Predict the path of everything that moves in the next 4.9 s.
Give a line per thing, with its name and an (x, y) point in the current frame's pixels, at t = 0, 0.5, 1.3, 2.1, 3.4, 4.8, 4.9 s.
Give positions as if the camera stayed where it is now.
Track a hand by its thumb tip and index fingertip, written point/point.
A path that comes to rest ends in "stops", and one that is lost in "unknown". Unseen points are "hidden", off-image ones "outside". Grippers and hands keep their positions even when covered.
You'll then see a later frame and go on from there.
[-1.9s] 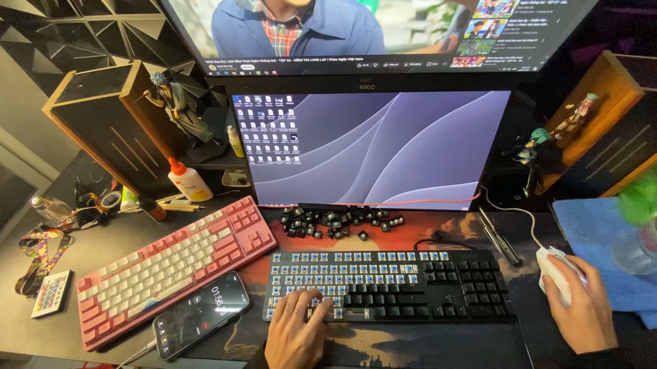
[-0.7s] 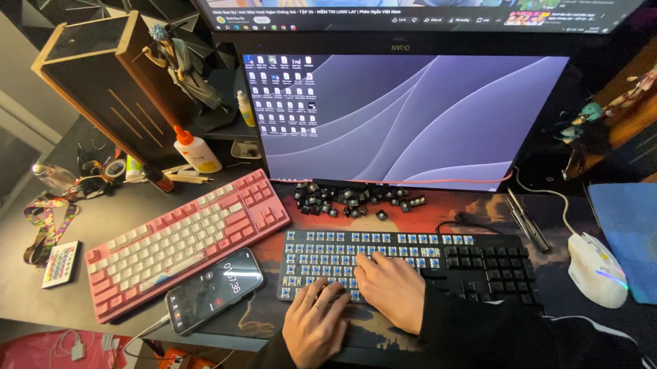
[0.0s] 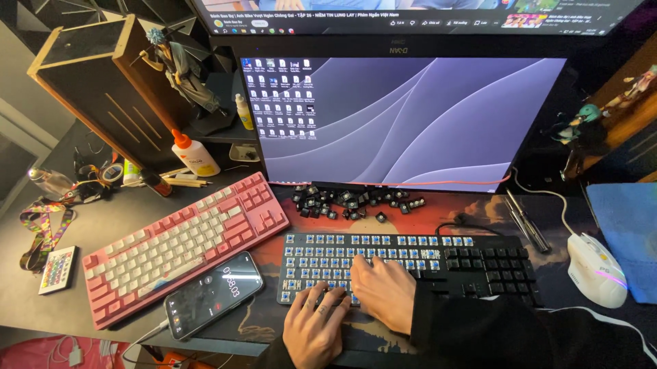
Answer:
left hand: (338, 316)/(348, 300) (338, 316)/(350, 294) (350, 323)/(365, 294) (349, 319)/(364, 296) stops
right hand: (366, 283)/(365, 279) (398, 224)/(364, 196) (368, 274)/(369, 270) (374, 298)/(378, 278) (376, 288)/(387, 264) (383, 257)/(373, 230) (383, 295)/(386, 268)

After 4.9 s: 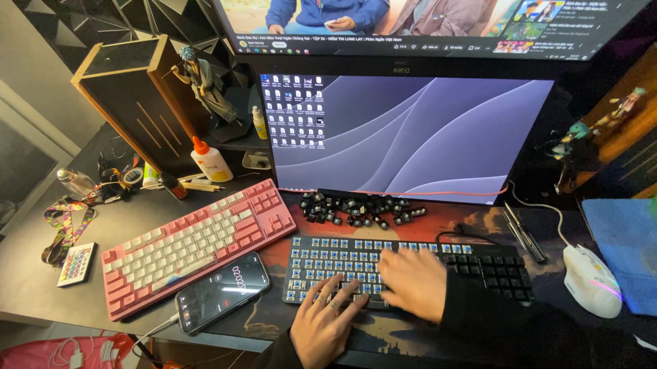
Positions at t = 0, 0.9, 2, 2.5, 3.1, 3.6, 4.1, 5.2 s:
right hand: (384, 298)/(387, 272) (387, 293)/(389, 284) (403, 306)/(393, 297) (393, 315)/(395, 296) (391, 311)/(394, 294) (410, 310)/(396, 297) (403, 304)/(395, 297) (394, 251)/(400, 251)

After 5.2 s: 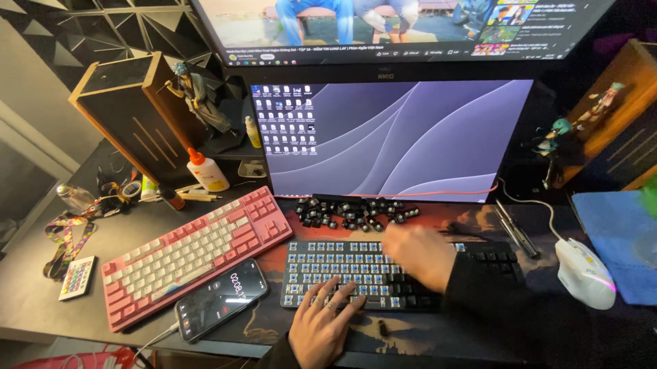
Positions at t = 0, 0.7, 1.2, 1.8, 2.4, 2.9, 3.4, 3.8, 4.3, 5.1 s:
right hand: (388, 251)/(394, 251) (367, 355)/(370, 350) (409, 247)/(367, 220) (388, 293)/(391, 276) (384, 285)/(397, 269) (386, 278)/(393, 274) (388, 257)/(397, 242) (391, 280)/(407, 268) (394, 291)/(404, 269) (397, 294)/(404, 271)

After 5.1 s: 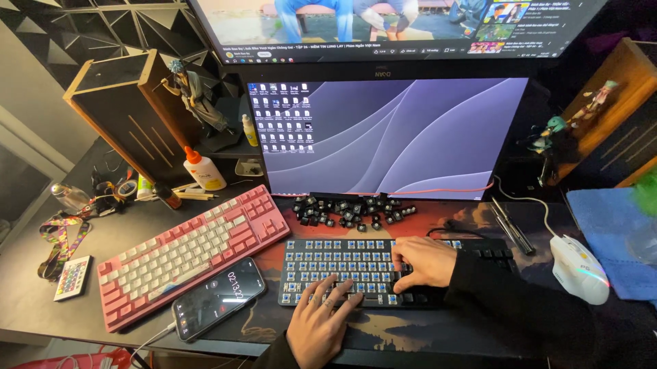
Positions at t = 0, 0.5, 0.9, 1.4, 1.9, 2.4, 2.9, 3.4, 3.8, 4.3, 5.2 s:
right hand: (395, 292)/(401, 269) (392, 291)/(400, 270) (393, 227)/(374, 191) (399, 299)/(407, 280) (393, 294)/(397, 274) (394, 286)/(398, 280) (395, 261)/(390, 232) (404, 292)/(408, 282) (402, 304)/(409, 282) (401, 304)/(407, 288) (410, 291)/(412, 291)

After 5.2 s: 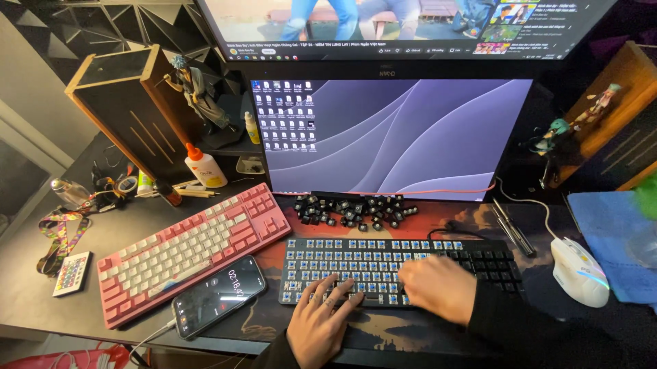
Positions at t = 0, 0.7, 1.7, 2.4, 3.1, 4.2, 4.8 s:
right hand: (411, 291)/(413, 291) (403, 280)/(411, 269) (406, 291)/(408, 287) (430, 261)/(380, 199) (405, 282)/(414, 267) (421, 292)/(430, 269) (418, 292)/(426, 269)

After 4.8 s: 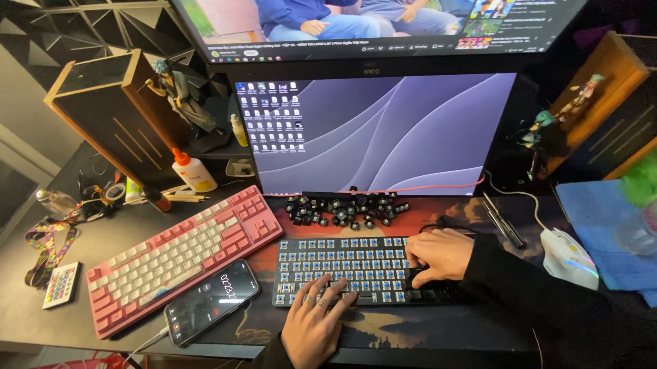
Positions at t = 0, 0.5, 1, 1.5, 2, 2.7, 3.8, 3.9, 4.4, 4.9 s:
left hand: (339, 315)/(354, 292) (337, 316)/(354, 292) (349, 317)/(357, 292) (406, 315)/(390, 241) (409, 309)/(402, 229) (408, 309)/(395, 232) stops
right hand: (412, 288)/(419, 265) (414, 288)/(418, 265) (416, 286)/(419, 265) (422, 287)/(411, 267) (423, 288)/(405, 263) (421, 278)/(417, 261) (412, 304)/(414, 277) (412, 304)/(413, 277) (412, 277)/(416, 264) (411, 272)/(412, 260)

